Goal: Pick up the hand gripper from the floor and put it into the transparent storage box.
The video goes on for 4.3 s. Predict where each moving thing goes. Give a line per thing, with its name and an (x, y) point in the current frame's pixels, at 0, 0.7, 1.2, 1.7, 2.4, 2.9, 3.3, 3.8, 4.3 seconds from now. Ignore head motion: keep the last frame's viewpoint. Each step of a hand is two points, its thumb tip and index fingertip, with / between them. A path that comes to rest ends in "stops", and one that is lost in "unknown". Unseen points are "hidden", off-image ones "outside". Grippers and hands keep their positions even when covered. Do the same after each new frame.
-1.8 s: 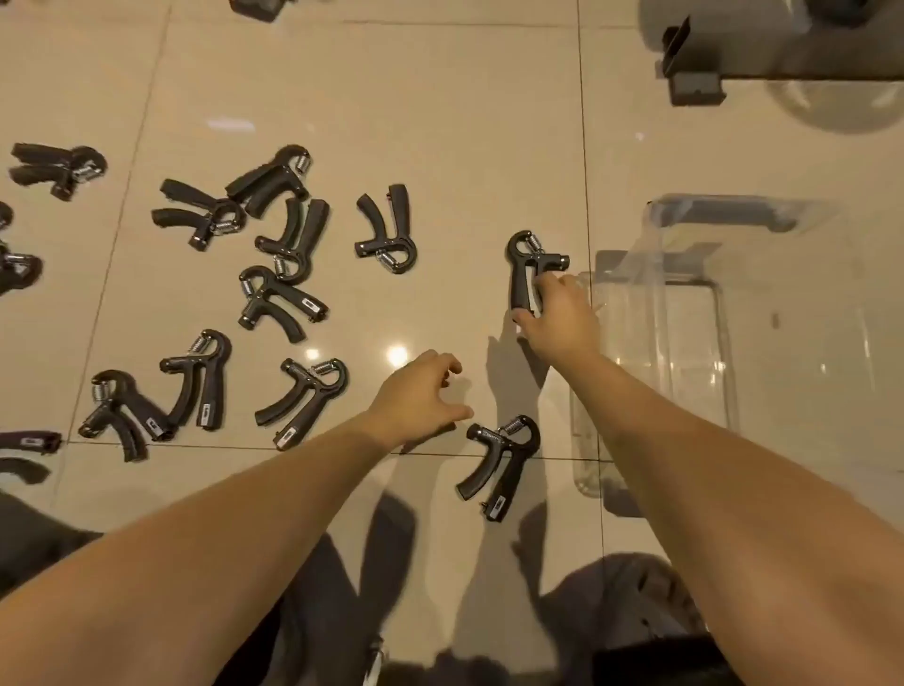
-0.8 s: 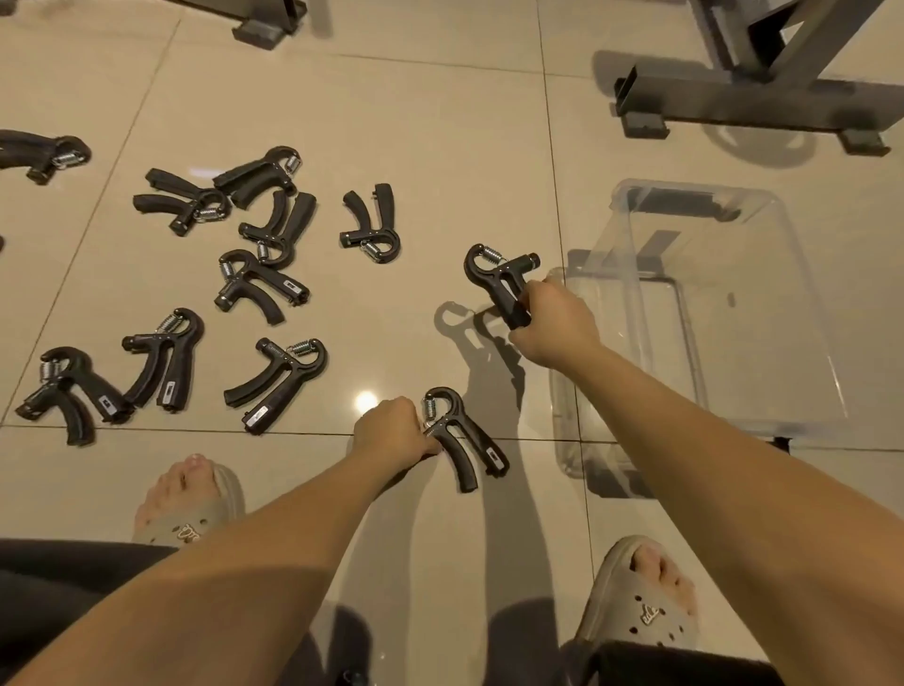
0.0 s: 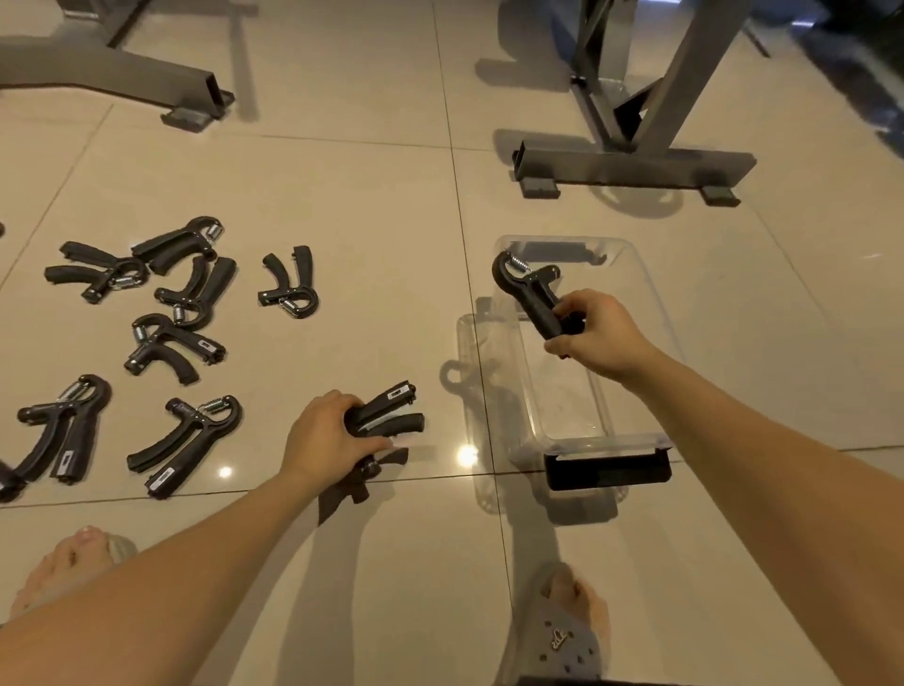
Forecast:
black hand gripper: (530, 290) (486, 366) (470, 360) (405, 383) (399, 438) (398, 466) (410, 468) stops
black hand gripper: (374, 420) (458, 361) (415, 348) (320, 373) (348, 346) (357, 338) (357, 333) (383, 332) (414, 364)
transparent storage box: (582, 361) (554, 347) (500, 379) (438, 396) stops
left hand: (394, 439)/(368, 415) (479, 360)/(459, 369) (438, 347)/(415, 352) (344, 387)/(315, 380) (358, 368)/(339, 332) (364, 358)/(354, 327) (361, 352)/(354, 322) (384, 353)/(380, 318) (348, 368)/(366, 286)
right hand: (545, 349)/(550, 322) (479, 392)/(493, 380) (478, 408)/(480, 389) (424, 429)/(429, 403) (436, 467)/(429, 449) (431, 487)/(431, 464) (413, 427)/(427, 397) (386, 359)/(403, 307) (438, 389)/(447, 362)

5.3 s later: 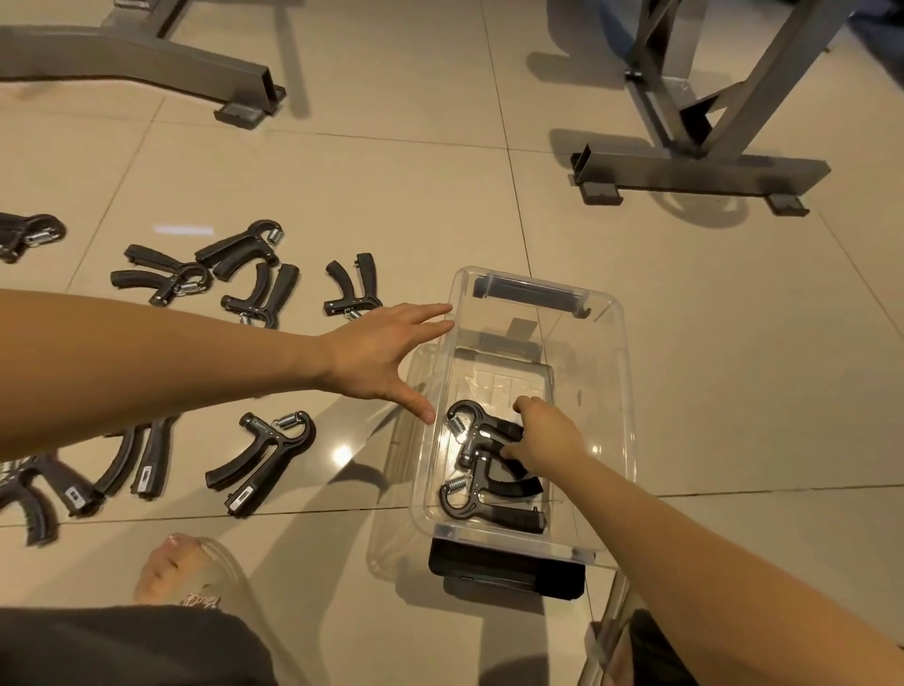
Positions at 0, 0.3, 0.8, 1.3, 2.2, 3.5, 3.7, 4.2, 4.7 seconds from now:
black hand gripper: (353, 290) (353, 290) (353, 290) (346, 290) (322, 333) (504, 354) (496, 365) (505, 382) (505, 382)
black hand gripper: (264, 455) (264, 455) (264, 455) (278, 443) (279, 428) (441, 332) (441, 332) (436, 323) (460, 317)
left hand: (437, 418)/(456, 317) (361, 373)/(365, 311) (203, 467)/(201, 404) (283, 480)/(259, 437) (281, 450)/(262, 418) (439, 362)/(429, 319) (435, 359)/(427, 318) (431, 353)/(423, 310) (463, 348)/(441, 308)
right hand: (500, 450)/(517, 409) (435, 315)/(465, 292) (322, 337)/(333, 309) (350, 336)/(364, 307) (348, 356)/(355, 327) (501, 391)/(518, 370) (496, 400)/(516, 380) (493, 371)/(509, 338) (508, 314)/(504, 325)

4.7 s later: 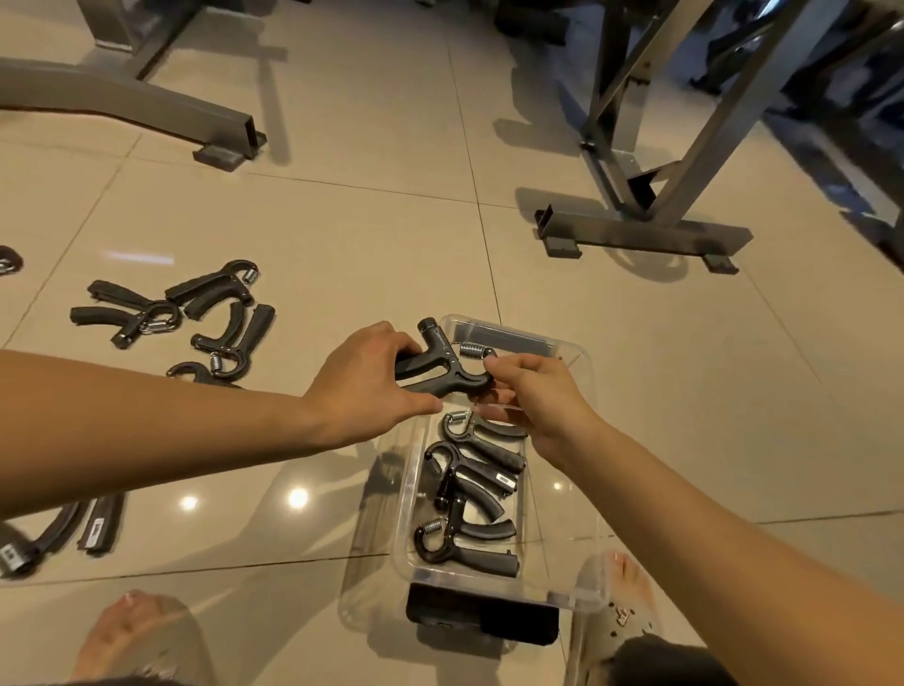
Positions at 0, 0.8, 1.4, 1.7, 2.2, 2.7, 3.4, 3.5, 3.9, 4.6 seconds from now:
black hand gripper: (442, 366) (470, 412) (468, 369) (494, 394) (485, 354) (491, 375) (471, 422) (471, 422) (470, 421) hidden
left hand: (446, 397)/(424, 357) (437, 398)/(444, 381) (460, 393)/(448, 376) (445, 394)/(463, 351) (444, 349)/(448, 341) (458, 384)/(455, 339) (426, 431)/(440, 346) (425, 430)/(441, 347) (425, 431)/(441, 348) (173, 370)/(183, 328)
right hand: (486, 364)/(483, 373) (490, 349)/(478, 357) (457, 402)/(471, 371) (487, 409)/(485, 385) (506, 366)/(502, 340) (506, 409)/(512, 363) (481, 449)/(494, 421) (484, 449)/(496, 421) (481, 450)/(493, 418) (293, 341)/(298, 324)

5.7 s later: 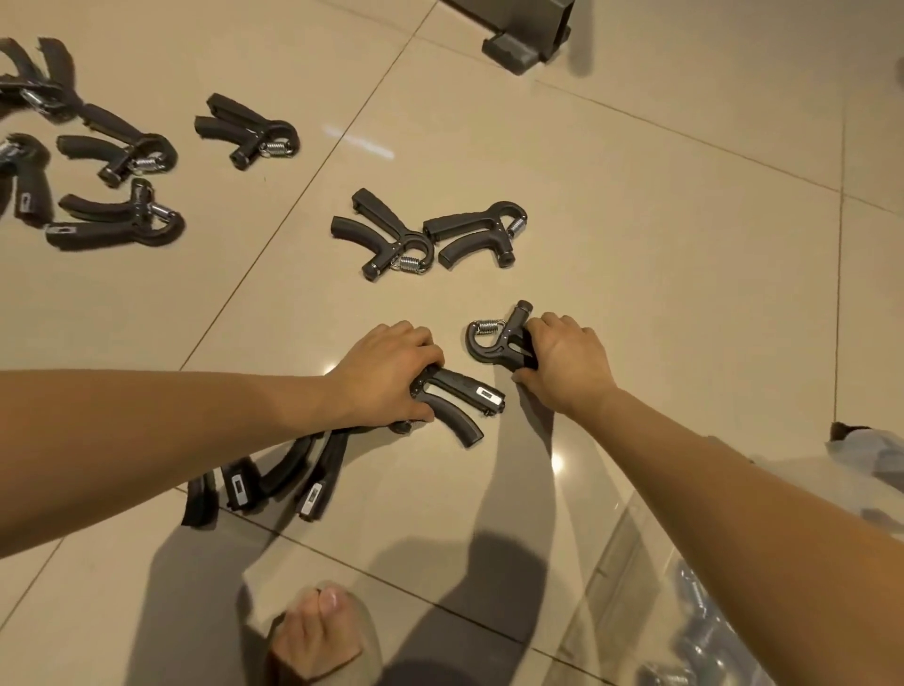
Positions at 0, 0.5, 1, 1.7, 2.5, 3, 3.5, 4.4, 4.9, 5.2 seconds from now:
black hand gripper: (503, 339) (672, 329) outside outside outside outside stops
black hand gripper: (445, 396) (538, 417) (796, 626) (834, 682) outside outside outside (818, 662) (732, 615) (732, 618)
left hand: (438, 418)/(438, 370) (519, 439)/(513, 386) (766, 661)/(777, 569) outside/(804, 640) outside/(806, 665) outside/(833, 647) outside outside/(871, 555) outside/(868, 600) outside/(860, 593)
right hand: (513, 372)/(529, 340) (679, 382)/(706, 333) outside outside outside outside/(878, 677) outside outside/(861, 654) (755, 658)/(772, 609) (750, 660)/(771, 618)

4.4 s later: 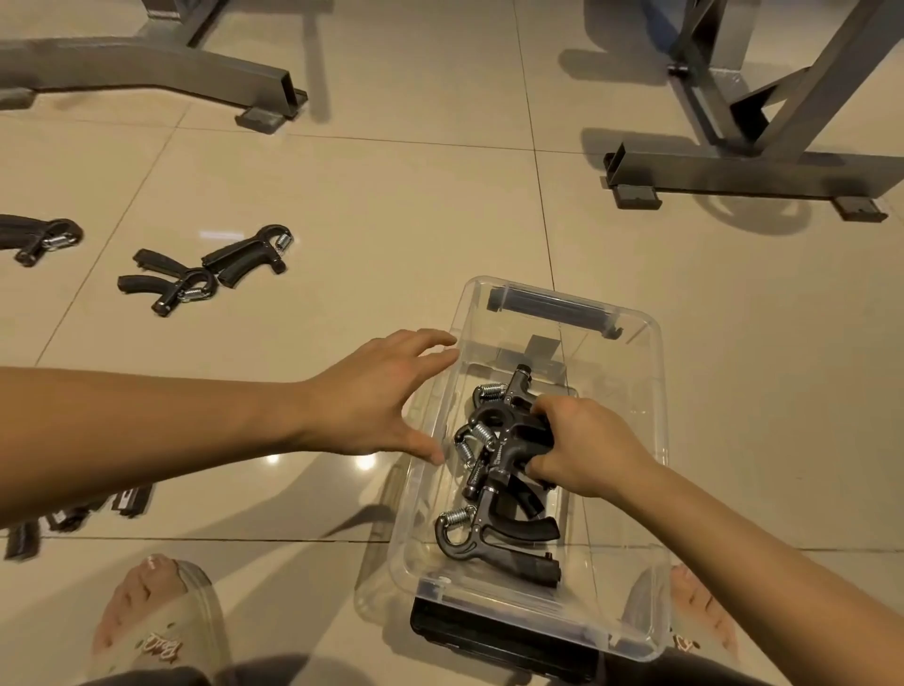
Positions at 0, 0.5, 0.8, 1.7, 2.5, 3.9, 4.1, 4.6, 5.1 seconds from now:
black hand gripper: (501, 441) (486, 451) (486, 454) (509, 463) stops
black hand gripper: (250, 255) (250, 255) (250, 255) (250, 255) (232, 255) (321, 242) (377, 244) (535, 348) (516, 404)
black hand gripper: (168, 281) (168, 281) (168, 281) (168, 281) (178, 279) (248, 298) (298, 293) (425, 367) (433, 389)
left hand: (449, 461)/(463, 346) (426, 489)/(450, 368) (424, 488)/(450, 367) (112, 396)/(82, 358) (185, 316)/(174, 259) (235, 323)/(223, 290) (271, 316)/(268, 278) (401, 391)/(402, 348) (424, 417)/(426, 370)
right hand: (524, 462)/(529, 426) (507, 474)/(515, 437) (503, 477)/(516, 443) (228, 314)/(249, 287) (237, 271)/(221, 232) (356, 290)/(370, 260) (419, 299)/(432, 263) (552, 404)/(557, 351) (541, 444)/(538, 403)

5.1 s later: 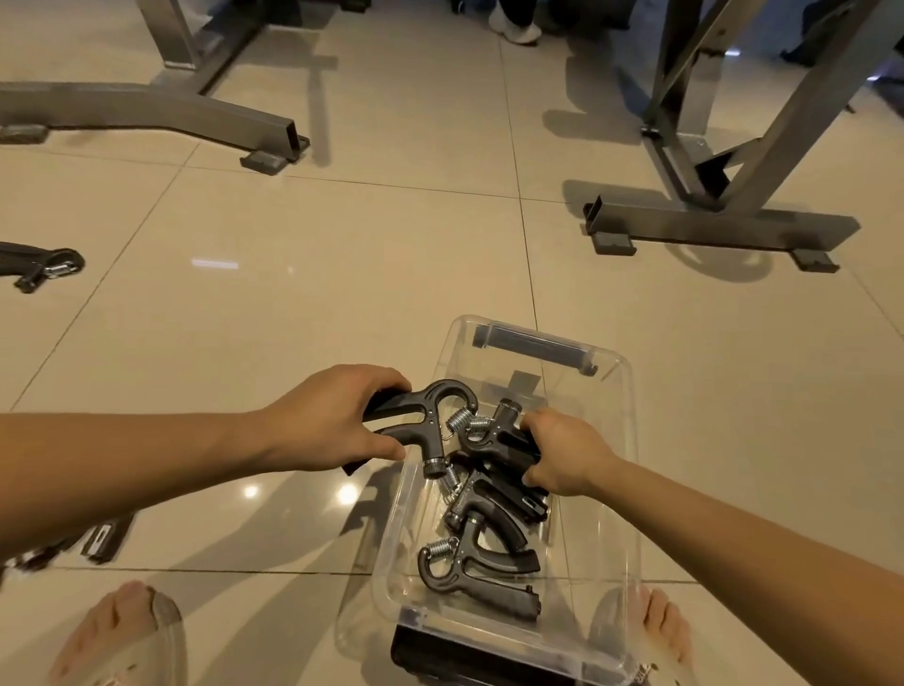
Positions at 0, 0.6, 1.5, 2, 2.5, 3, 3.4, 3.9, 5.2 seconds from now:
black hand gripper: (497, 436) (498, 432) (511, 455) stops
black hand gripper: (420, 420) (418, 421) (449, 399) (472, 441) (489, 476) (474, 383) (483, 429) (463, 552) (470, 574)
left hand: (410, 446)/(413, 402) (413, 447)/(413, 396) (455, 419)/(435, 376) (444, 410)/(475, 361) (448, 439)/(463, 415) (451, 423)/(433, 392) (454, 451)/(456, 418) (411, 520)/(436, 401) (388, 521)/(413, 411)
right hand: (522, 475)/(520, 436) (529, 458)/(520, 423) (479, 358)/(475, 373) (481, 370)/(467, 376) (465, 393)/(460, 412) (476, 423)/(492, 341) (489, 467)/(498, 407) (470, 596)/(483, 532) (472, 508)/(478, 473)

